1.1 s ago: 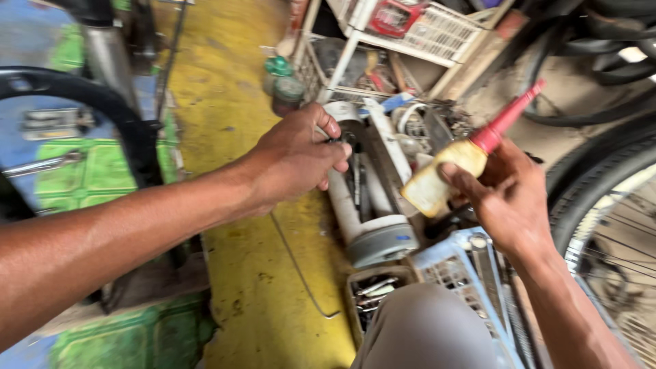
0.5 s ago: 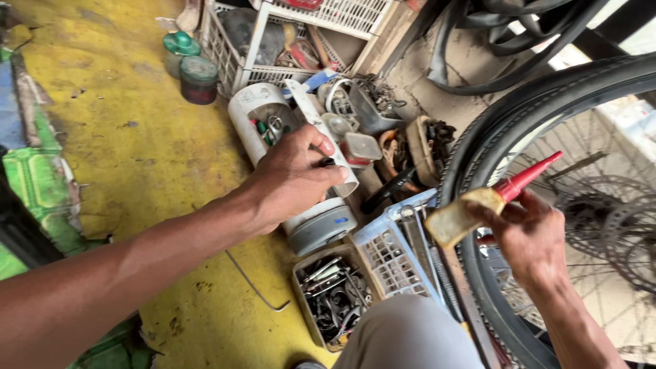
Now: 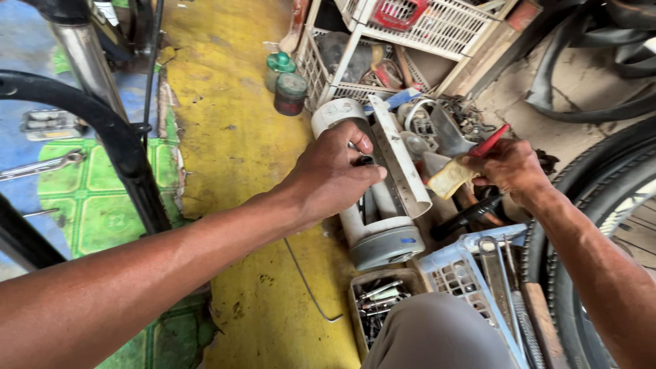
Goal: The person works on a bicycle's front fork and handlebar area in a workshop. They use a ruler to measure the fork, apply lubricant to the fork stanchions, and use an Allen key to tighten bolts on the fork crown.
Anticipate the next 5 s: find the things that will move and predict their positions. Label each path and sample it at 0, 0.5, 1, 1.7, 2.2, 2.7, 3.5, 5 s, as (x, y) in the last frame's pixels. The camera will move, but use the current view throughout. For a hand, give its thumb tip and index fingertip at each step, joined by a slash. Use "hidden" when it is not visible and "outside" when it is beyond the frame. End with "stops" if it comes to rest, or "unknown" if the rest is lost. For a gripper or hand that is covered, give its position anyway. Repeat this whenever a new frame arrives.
oil bottle with red nozzle: (463, 168) (477, 167) (445, 186) (443, 160) (614, 72) hidden hidden hidden
black metal tube: (466, 215) (466, 215) (466, 215) (487, 206) (622, 194) outside hidden hidden
left hand: (382, 172)/(364, 154) (439, 171)/(426, 168) (443, 206)/(425, 189) (440, 197)/(411, 183) (575, 158)/(522, 137) unknown
right hand: (466, 161)/(470, 156) (500, 151)/(491, 143) (476, 175)/(463, 161) (493, 194)/(516, 204) (647, 169)/outside unknown

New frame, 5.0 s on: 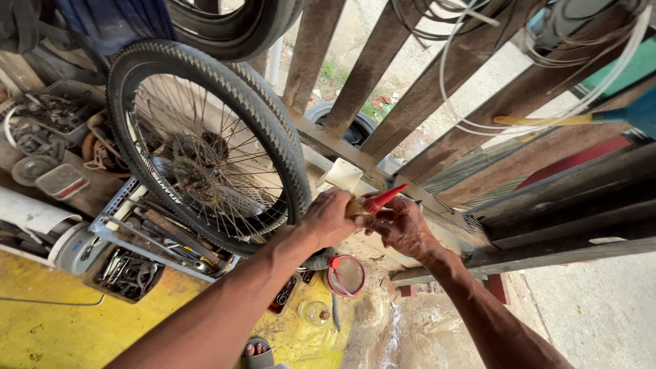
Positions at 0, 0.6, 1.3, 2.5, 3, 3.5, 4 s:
oil bottle with red nozzle: (364, 207) (347, 172) (307, 186) hidden hidden hidden hidden
small black fork cap: hidden (279, 206) (144, 193) outside hidden hidden hidden
left hand: (362, 224)/(349, 215) (288, 209)/(275, 194) (99, 164)/(159, 166) outside unknown
right hand: (362, 219)/(363, 203) (348, 176)/(352, 172) (227, 165)/(227, 142) outside unknown

